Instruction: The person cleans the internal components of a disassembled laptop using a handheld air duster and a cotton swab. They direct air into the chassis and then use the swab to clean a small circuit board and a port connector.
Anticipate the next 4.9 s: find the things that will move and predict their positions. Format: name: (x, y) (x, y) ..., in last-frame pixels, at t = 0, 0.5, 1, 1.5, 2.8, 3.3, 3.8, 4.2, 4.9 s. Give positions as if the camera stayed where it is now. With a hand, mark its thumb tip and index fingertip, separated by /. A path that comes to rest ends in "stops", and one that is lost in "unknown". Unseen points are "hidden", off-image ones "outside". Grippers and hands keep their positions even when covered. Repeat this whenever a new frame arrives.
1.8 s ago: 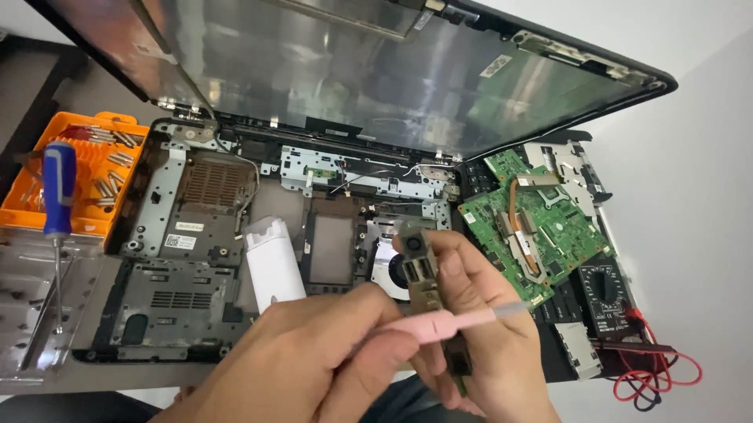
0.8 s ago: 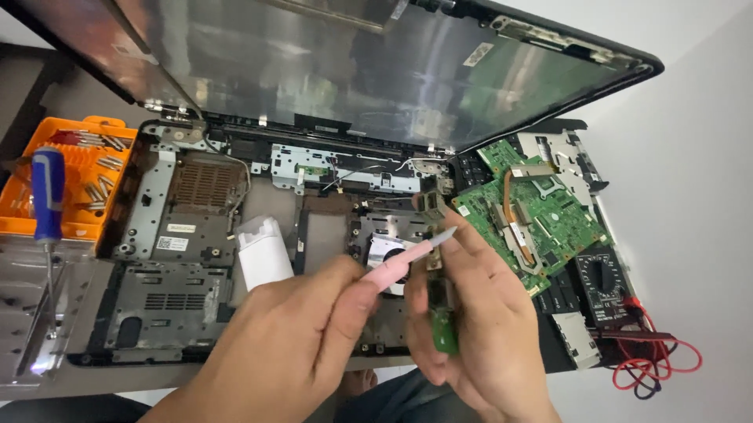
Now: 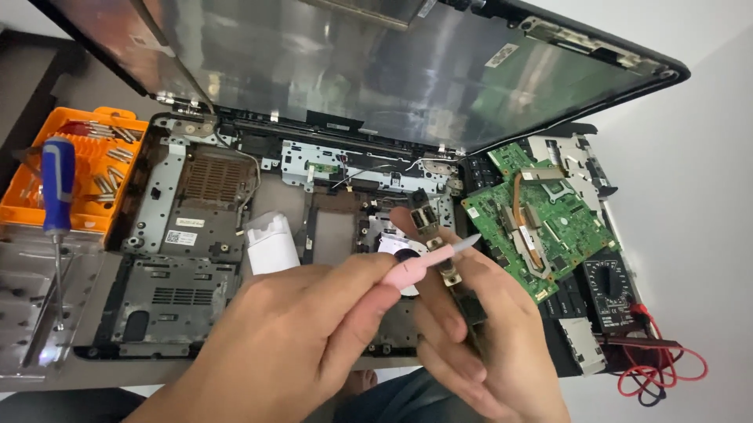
pink cleaning pen: (398, 276) (394, 277) (394, 266) (399, 270) (382, 278) (376, 272) (386, 282) (366, 273) (360, 266)
small green port circuit board: (449, 275) (448, 279) (444, 270) (439, 272) (429, 280) (436, 270) (446, 290) stops
left hand: (381, 294)/(400, 268) (385, 301)/(392, 273) (383, 284)/(385, 270) (388, 293)/(388, 277) (373, 302)/(377, 285) (357, 292)/(373, 276) (387, 309)/(373, 307) (358, 293)/(336, 296) (349, 280)/(320, 292)
right hand: (455, 251)/(401, 223) (454, 255)/(413, 253) (454, 239)/(395, 219) (448, 246)/(411, 234) (445, 259)/(440, 198) (441, 258)/(394, 262) (455, 281)/(358, 263) (450, 278)/(376, 258) (449, 269)/(412, 246)

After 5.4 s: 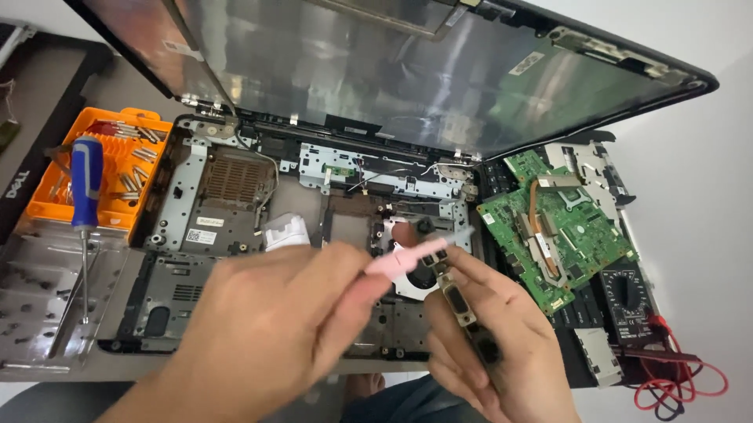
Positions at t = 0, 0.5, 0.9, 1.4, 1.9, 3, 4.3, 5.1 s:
pink cleaning pen: (386, 266) (376, 252) (370, 242) (373, 245) (400, 256) (307, 243) hidden hidden
small green port circuit board: (459, 303) (451, 302) (433, 304) (431, 279) (451, 242) (444, 292) (466, 230) (464, 246)
left hand: (371, 278)/(337, 292) (372, 270)/(343, 281) (345, 253)/(343, 282) (363, 257)/(340, 278) (378, 271)/(362, 277) (328, 246)/(336, 277) (298, 225)/(299, 198) (236, 150)/(285, 233)
right hand: (454, 277)/(416, 246) (448, 280)/(412, 247) (443, 272)/(412, 245) (449, 262)/(420, 231) (494, 237)/(430, 246) (479, 263)/(439, 264) (493, 233)/(465, 219) (482, 228)/(462, 201)

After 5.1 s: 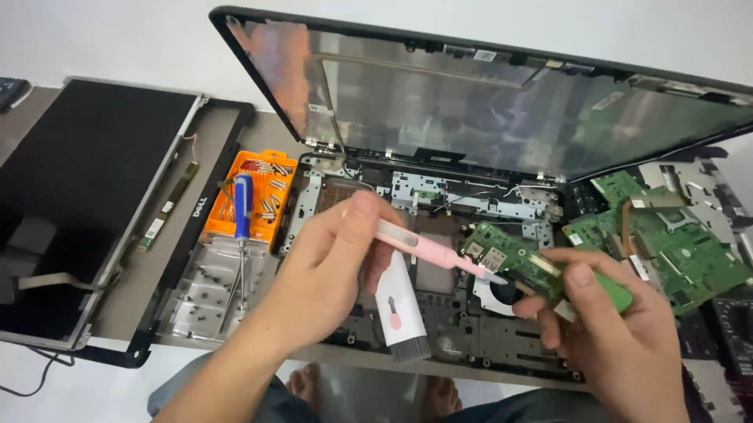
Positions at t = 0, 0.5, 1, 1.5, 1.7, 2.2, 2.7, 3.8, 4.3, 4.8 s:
pink cleaning pen: (418, 247) (260, 167) (211, 194) (202, 217) stops
small green port circuit board: (541, 273) (541, 269) (532, 262) (541, 251) (539, 259) (537, 281) (542, 271) (535, 274) (537, 247) (536, 267)
white cleaning brush: (397, 300) (397, 300) (397, 300) (397, 300) (398, 280) (490, 359) (474, 317) (458, 312) (429, 280) (402, 276)
left hand: (374, 202)/(398, 258) (224, 128)/(246, 152) (223, 190)/(198, 210) (450, 288)/(366, 237) (422, 289)/(378, 225) (493, 364)/(505, 254) (476, 349)/(478, 261) (512, 354)/(476, 266) (475, 316)/(423, 252) (457, 302)/(432, 259)
right hand: (558, 258)/(539, 233) (560, 272)/(531, 255) (547, 258)/(524, 233) (564, 260)/(520, 264) (570, 265)/(526, 256) (600, 258)/(516, 279) (602, 264)/(541, 277) (546, 296)/(529, 259) (614, 287)/(576, 258) (610, 297)/(573, 274)

